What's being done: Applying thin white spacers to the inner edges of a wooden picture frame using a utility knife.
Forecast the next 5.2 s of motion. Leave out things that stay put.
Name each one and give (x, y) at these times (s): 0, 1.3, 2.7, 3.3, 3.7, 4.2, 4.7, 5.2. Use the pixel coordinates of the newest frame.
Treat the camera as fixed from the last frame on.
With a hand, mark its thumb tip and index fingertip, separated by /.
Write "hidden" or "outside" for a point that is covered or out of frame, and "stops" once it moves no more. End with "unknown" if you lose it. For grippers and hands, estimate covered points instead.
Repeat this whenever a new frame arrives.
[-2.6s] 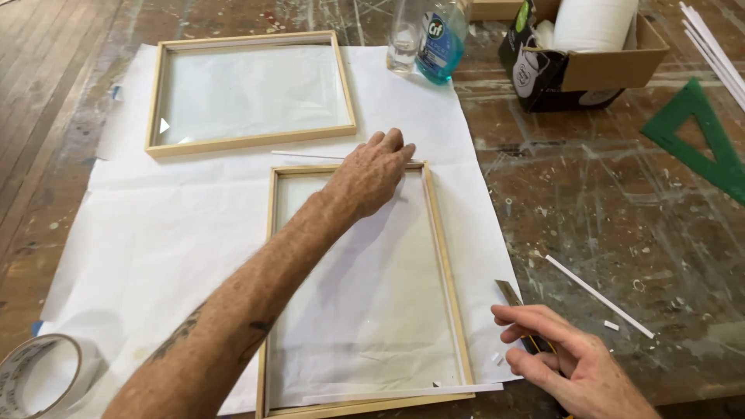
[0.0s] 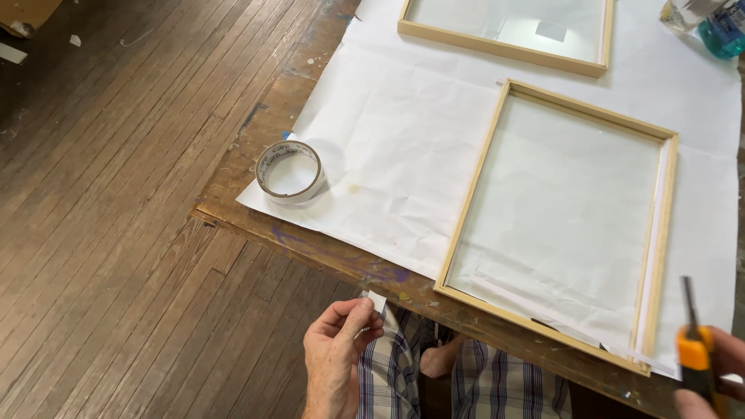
yellow and black utility knife: (696, 363) (493, 352) (449, 318) (446, 318) (447, 321) (449, 322) (458, 326) (458, 334)
left hand: (368, 302)/(370, 307) (369, 294)/(370, 301) (378, 300)/(352, 293) (378, 299)/(352, 294) (375, 300)/(351, 291) (373, 301)/(350, 292) (372, 301)/(349, 292) (363, 313)/(334, 297)
right hand: (680, 393)/(694, 330) (497, 356)/(479, 317) (475, 327)/(411, 301) (451, 344)/(410, 302) (444, 353)/(413, 306) (448, 352)/(417, 303) (463, 357)/(426, 307) (483, 340)/(444, 303)

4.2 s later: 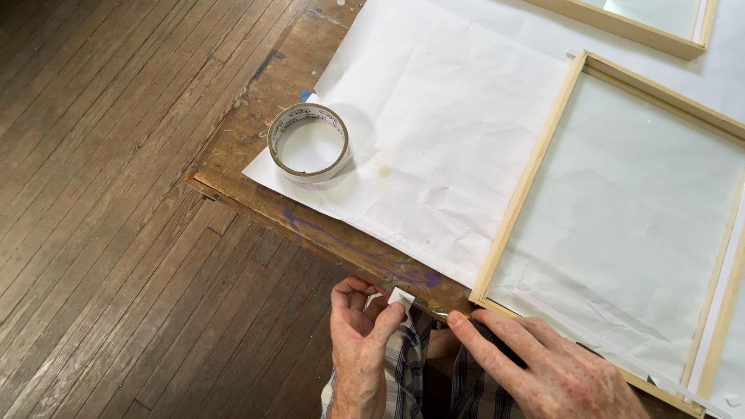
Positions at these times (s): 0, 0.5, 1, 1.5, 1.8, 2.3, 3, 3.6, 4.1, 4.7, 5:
yellow and black utility knife: (494, 342) (502, 346) (504, 359) (493, 365) (495, 364) (493, 362) (490, 364) (514, 383) outside outside outside
long thin white spacer strip: (615, 353) (615, 353) (615, 353) (615, 353) (615, 353) (615, 353) (615, 353) (615, 353) (617, 350) (601, 352) outside
small sliver of white tape: hidden hidden hidden hidden hidden hidden (412, 293) (432, 308) (600, 330) outside outside
left hand: (399, 302)/(371, 286) (398, 302)/(370, 286) (388, 317)/(354, 293) (427, 326)/(415, 305) (428, 324)/(417, 306) (431, 327)/(420, 306) (421, 329)/(416, 300) (418, 323)/(409, 291) (539, 328)/(566, 306) (598, 417)/outside outside/(554, 394)
right hand: (488, 376)/(456, 316) (503, 382)/(465, 320) (532, 368)/(492, 323) (501, 380)/(483, 316) (499, 382)/(484, 318) (494, 382)/(481, 318) (488, 384)/(475, 315) (512, 406)/(505, 337) outside outside outside

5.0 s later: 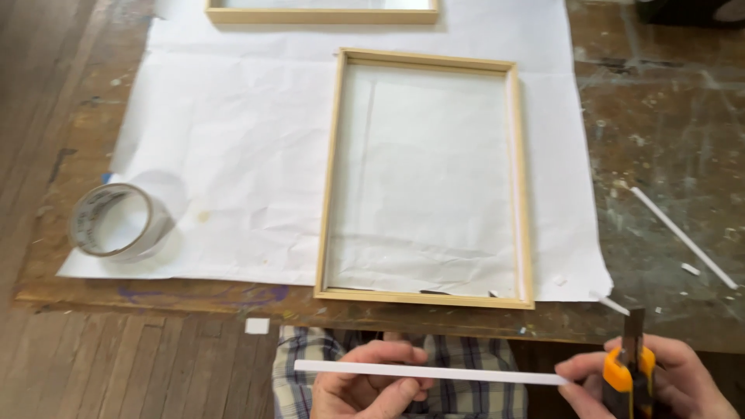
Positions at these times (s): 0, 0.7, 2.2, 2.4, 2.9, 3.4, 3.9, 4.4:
yellow and black utility knife: (629, 382) (616, 372) (555, 343) (550, 344) (532, 401) (523, 408) stops
long thin white spacer strip: (431, 372) (421, 381) (429, 411) (402, 397) (415, 369) (419, 378) stops
small sliver of white tape: (609, 303) (616, 295) hidden hidden (440, 369) (434, 383) (430, 382) (418, 396)
left hand: (415, 380)/(409, 343) (395, 383)/(390, 353) outside/(408, 383) (388, 411)/(417, 385) (401, 388)/(431, 340) (405, 391)/(437, 346) (405, 391)/(434, 342) (409, 386)/(438, 346)
right hand: (556, 376)/(594, 343) (556, 390)/(587, 343) (516, 370)/(527, 327) (514, 372)/(519, 322) outside/(493, 351) outside/(484, 360) stops

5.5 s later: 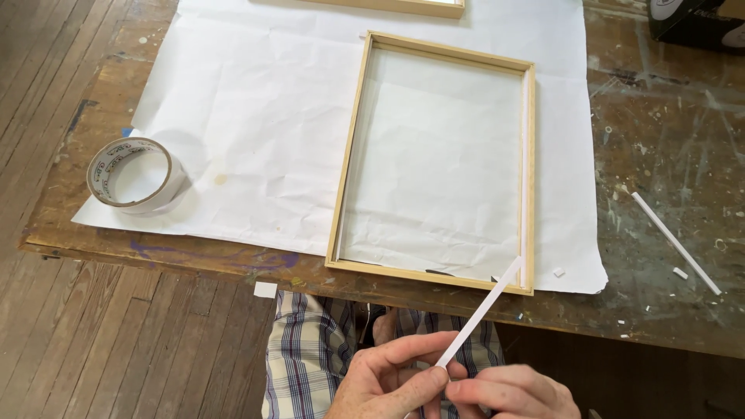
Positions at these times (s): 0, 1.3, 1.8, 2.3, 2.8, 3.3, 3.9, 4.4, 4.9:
yellow and black utility knife: hidden (531, 346) (530, 348) (532, 353) (525, 344) (536, 342) (569, 340) (618, 250) (635, 270)
long thin white spacer strip: (448, 355) (449, 341) (449, 341) (450, 341) (446, 336) (446, 340) (432, 333) (448, 330) (449, 331)
left hand: (444, 371)/(460, 337) (436, 361)/(452, 326) (439, 360)/(455, 324) (439, 361)/(455, 324) (434, 358)/(448, 325) (435, 364)/(447, 329) (428, 361)/(437, 316) (446, 340)/(455, 314) (443, 349)/(453, 318)
right hand: (455, 395)/outside (453, 342)/(505, 337) (456, 339)/(505, 336) (455, 339)/(506, 342) (452, 335)/(493, 331) (464, 332)/(500, 330) (509, 334)/(546, 306) (588, 254)/(616, 221) (469, 331)/(460, 326)

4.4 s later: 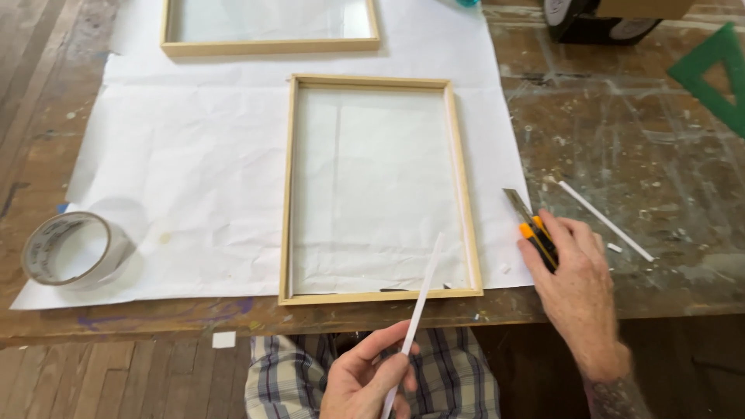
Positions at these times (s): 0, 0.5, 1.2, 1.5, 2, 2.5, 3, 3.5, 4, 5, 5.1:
yellow and black utility knife: (539, 240) (548, 259) stops
left hand: (406, 353)/(414, 326) (404, 363)/(411, 330) (399, 366)/(405, 334) (397, 367)/(405, 336) (398, 366)/(405, 333) (402, 378)/(404, 340) (403, 380)/(406, 340) stops
right hand: (522, 247)/(540, 212) (417, 341)/(409, 339) (405, 348)/(402, 349) (409, 339)/(405, 345) (412, 334)/(410, 336) (406, 344)/(408, 346) (407, 349)/(411, 338) (407, 354)/(412, 344) (407, 353)/(411, 342) (408, 357)/(414, 348) (407, 358)/(413, 348)

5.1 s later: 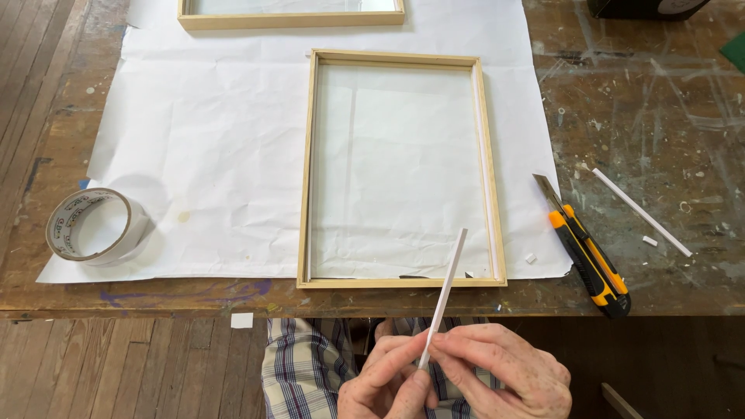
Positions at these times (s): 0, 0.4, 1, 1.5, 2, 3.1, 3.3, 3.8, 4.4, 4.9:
long thin white spacer strip: (431, 339) (432, 339) (435, 341) (439, 348) (443, 348) (436, 341) (437, 340) (435, 341) (431, 342) (431, 345)
left hand: (427, 371)/(430, 333) (429, 371)/(431, 335) (433, 373)/(435, 337) (435, 380)/(436, 349) (439, 381)/(437, 351) (436, 378)/(436, 336) (435, 377)/(434, 335) stops
right hand: (430, 347)/(437, 338) (432, 347)/(438, 338) (444, 343)/(436, 324) (441, 346)/(434, 349) (442, 348)/(441, 351) (438, 349)/(438, 332) (438, 346)/(438, 330) (438, 346)/(435, 330) (445, 353)/(432, 334) (447, 361)/(437, 338)

